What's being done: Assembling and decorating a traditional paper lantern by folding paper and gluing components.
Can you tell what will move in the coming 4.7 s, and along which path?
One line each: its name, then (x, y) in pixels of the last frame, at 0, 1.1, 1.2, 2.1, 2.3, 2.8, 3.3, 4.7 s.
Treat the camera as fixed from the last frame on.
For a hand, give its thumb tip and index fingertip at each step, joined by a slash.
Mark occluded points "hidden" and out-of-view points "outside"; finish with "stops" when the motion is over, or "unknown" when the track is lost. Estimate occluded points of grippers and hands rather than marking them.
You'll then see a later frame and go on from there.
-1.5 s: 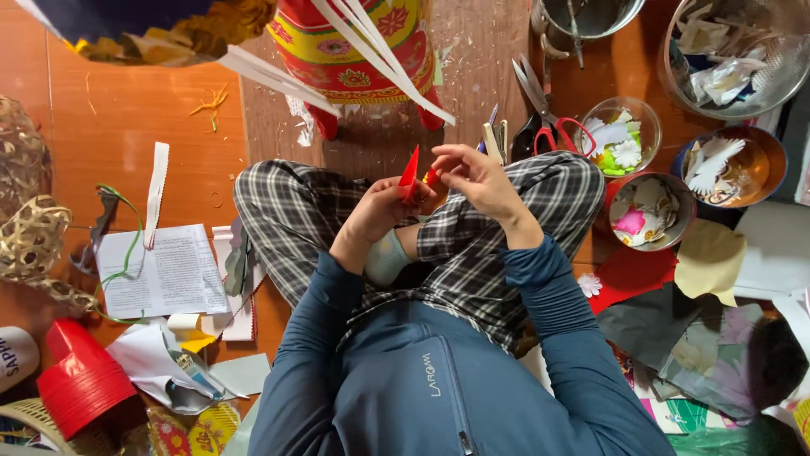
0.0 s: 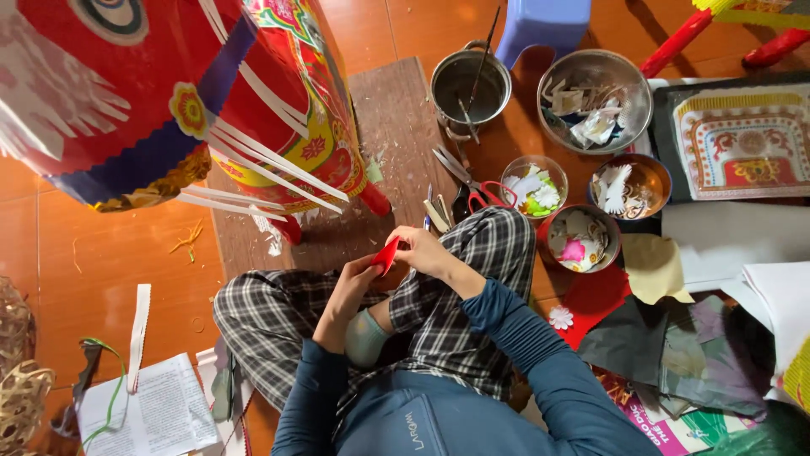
red pointed paper ear: (386, 256) (371, 244) (369, 241) (388, 236) (388, 236) (389, 238) (382, 247) (412, 230)
red pointed paper ear: hidden hidden hidden (389, 255) (389, 255) (389, 257) (389, 257) (425, 237)
thin glue stick applicator: (468, 120) (468, 120) (468, 120) (468, 120) (468, 120) (468, 120) (468, 120) (482, 91)
left hand: (382, 267)/(386, 257) (368, 257)/(373, 249) (366, 250)/(370, 243) (387, 251)/(386, 247) (384, 252)/(386, 247) (384, 254)/(385, 249) (381, 261)/(384, 254) (419, 259)/(416, 255)
right hand: (385, 258)/(385, 253) (383, 244)/(384, 238) (382, 243)/(387, 238) (376, 244)/(382, 238) (378, 243)/(385, 238) (383, 237)/(387, 232) (388, 236)/(387, 231) (477, 105)/(480, 96)

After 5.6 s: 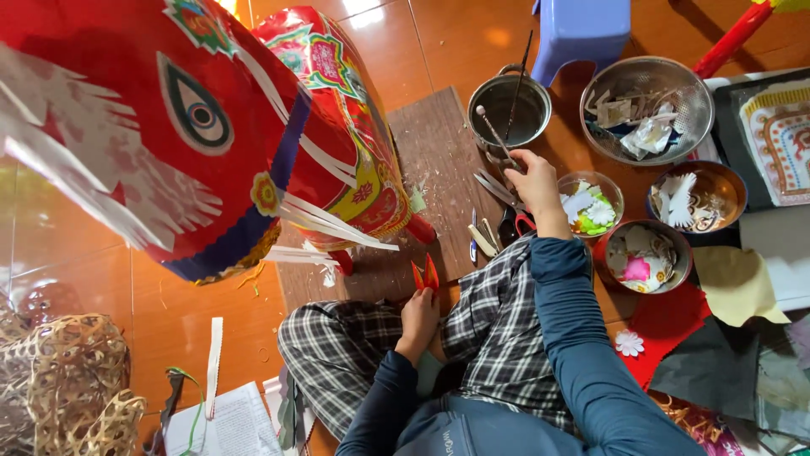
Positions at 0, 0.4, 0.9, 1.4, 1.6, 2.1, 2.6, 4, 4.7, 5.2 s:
red pointed paper ear: (418, 277) (419, 276) (418, 277) (418, 276) (415, 277) (366, 285) (370, 283) (365, 280) (394, 278) (386, 276)
red pointed paper ear: (432, 274) (431, 272) (430, 274) (431, 274) (423, 273) (406, 278) (382, 285) (378, 276) (401, 274) hidden
thin glue stick applicator: (497, 137) (483, 148) (488, 152) (486, 153) (486, 159) (453, 254) (412, 313) (431, 299) (450, 302) (450, 308)
left hand: (438, 298)/(432, 296) (438, 297)/(432, 296) (437, 299)/(431, 297) (435, 299)/(431, 297) (433, 296)/(430, 296) (388, 294)/(392, 298) (386, 298)/(393, 297) (378, 300)/(386, 308) (399, 293)/(413, 294) (402, 287)/(399, 277)
right hand: (503, 173)/(507, 152) (490, 182)/(493, 172) (511, 178)/(503, 172) (499, 180)/(495, 172) (505, 172)/(494, 163) (494, 269)/(483, 259) (480, 312)/(457, 303) (479, 291)/(475, 289) (493, 305)/(485, 303) (491, 312)/(487, 308)

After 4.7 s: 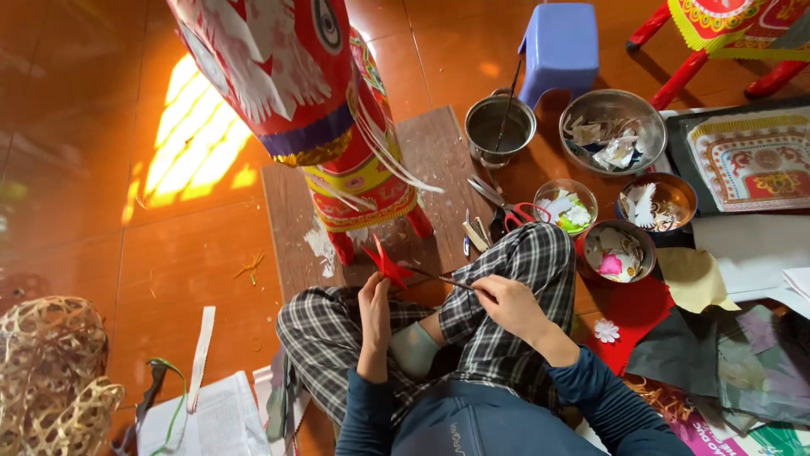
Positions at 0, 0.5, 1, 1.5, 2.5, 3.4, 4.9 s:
red pointed paper ear: (383, 266) (377, 263) (379, 265) (381, 266) (369, 264) (413, 269) outside
red pointed paper ear: (391, 262) hidden hidden hidden hidden hidden outside
thin glue stick applicator: (442, 279) (441, 285) (439, 289) (445, 282) hidden (486, 159) (486, 159)
left hand: (388, 280)/(402, 282) (393, 271)/(389, 265) (393, 276)/(388, 268) (392, 278)/(388, 272) (380, 278)/(380, 273) (426, 291)/(426, 290) (123, 172)/(11, 144)
right hand: (478, 290)/(471, 290) (477, 298)/(472, 294) (475, 304)/(470, 299) (479, 300)/(475, 295) (490, 256)/(486, 251) (427, 271)/(431, 269) outside

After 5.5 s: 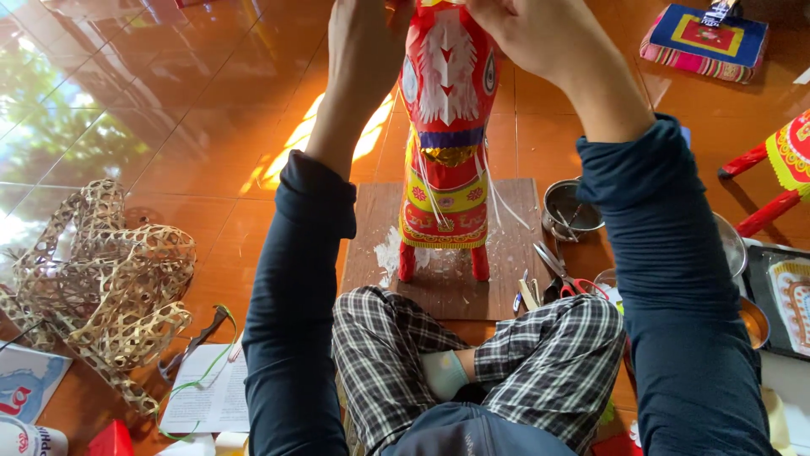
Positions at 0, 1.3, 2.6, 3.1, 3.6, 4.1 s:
left hand: (412, 2)/outside (419, 25)/(419, 24) (419, 19)/(415, 18) (420, 4)/outside (385, 8)/outside (369, 123)/(354, 112)
right hand: outside/(470, 2) (493, 32)/(487, 34) (499, 45)/(497, 52) (505, 46)/(471, 20) (487, 43)/(490, 58) (577, 162)/(575, 160)

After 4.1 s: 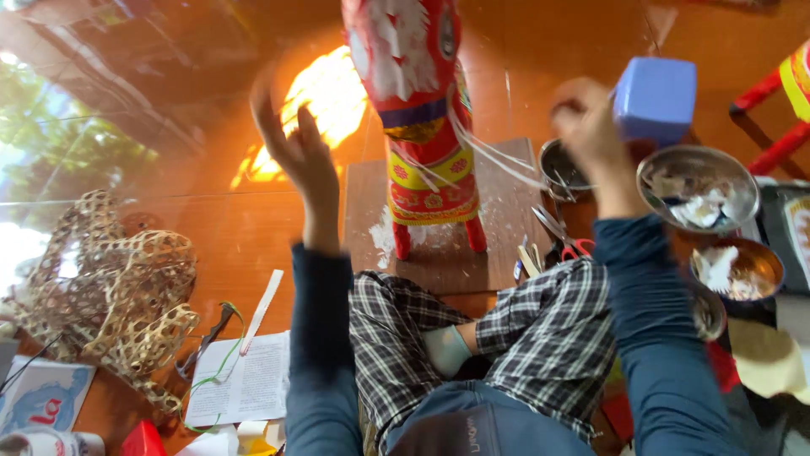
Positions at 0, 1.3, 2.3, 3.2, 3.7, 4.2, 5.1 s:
thin glue stick applicator: (555, 179) (555, 179) (555, 179) (536, 175) (522, 191) (530, 209) (456, 293)
green paper flower: hidden hidden (615, 303) (452, 307) (446, 296) (429, 284) (417, 285)
left hand: (313, 110)/(294, 101) (447, 310)/(447, 303) (469, 317)/(474, 313) (439, 293)/(447, 290) (434, 290)/(440, 283) (414, 276)/(421, 267) (399, 283)/(409, 276)
right hand: (550, 114)/(547, 113) (668, 346)/(672, 351) (602, 316)/(611, 312) (537, 196)/(541, 189) (521, 218)/(524, 209) (533, 203)/(531, 200) (491, 334)/(475, 315)

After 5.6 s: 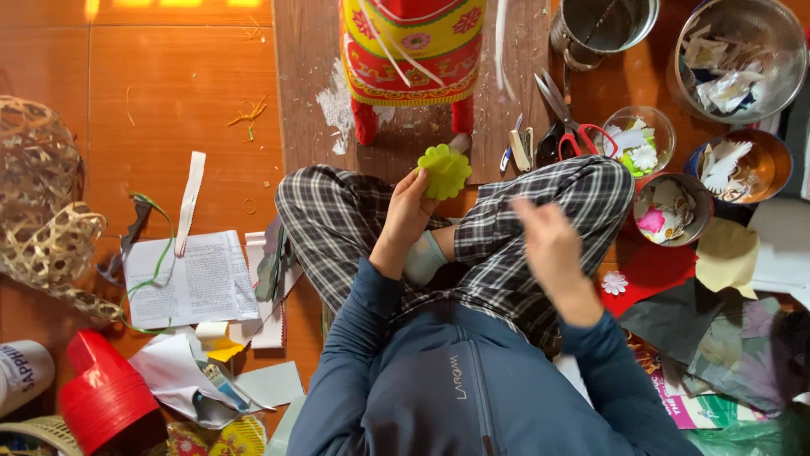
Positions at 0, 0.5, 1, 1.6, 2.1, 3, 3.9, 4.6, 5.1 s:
thin glue stick applicator: (489, 172) (656, 58) (653, 61) stops
green paper flower: (444, 171) (451, 201) (459, 191) (499, 216) (528, 247) (513, 210) (504, 206) (496, 202) (492, 211)
small white paper flower: (614, 282) (612, 286) (611, 289) (585, 222) (527, 210) (490, 210) (487, 205) hidden hidden
left hand: (422, 169)/(435, 161) (435, 193)/(449, 187) (446, 181)/(458, 175) (481, 202)/(495, 202) (514, 229)/(532, 228) (486, 204)/(503, 198) (511, 216)/(506, 207) (495, 211)/(487, 206) (490, 215)/(485, 209)
right hand: (532, 213)/(516, 196) (690, 86)/(705, 65) (634, 294)/(642, 286) (628, 234)/(636, 229) (549, 218)/(561, 206) (515, 207)/(524, 212) (501, 209)/(511, 202) (500, 208)/(502, 197) (498, 215)/(499, 207)

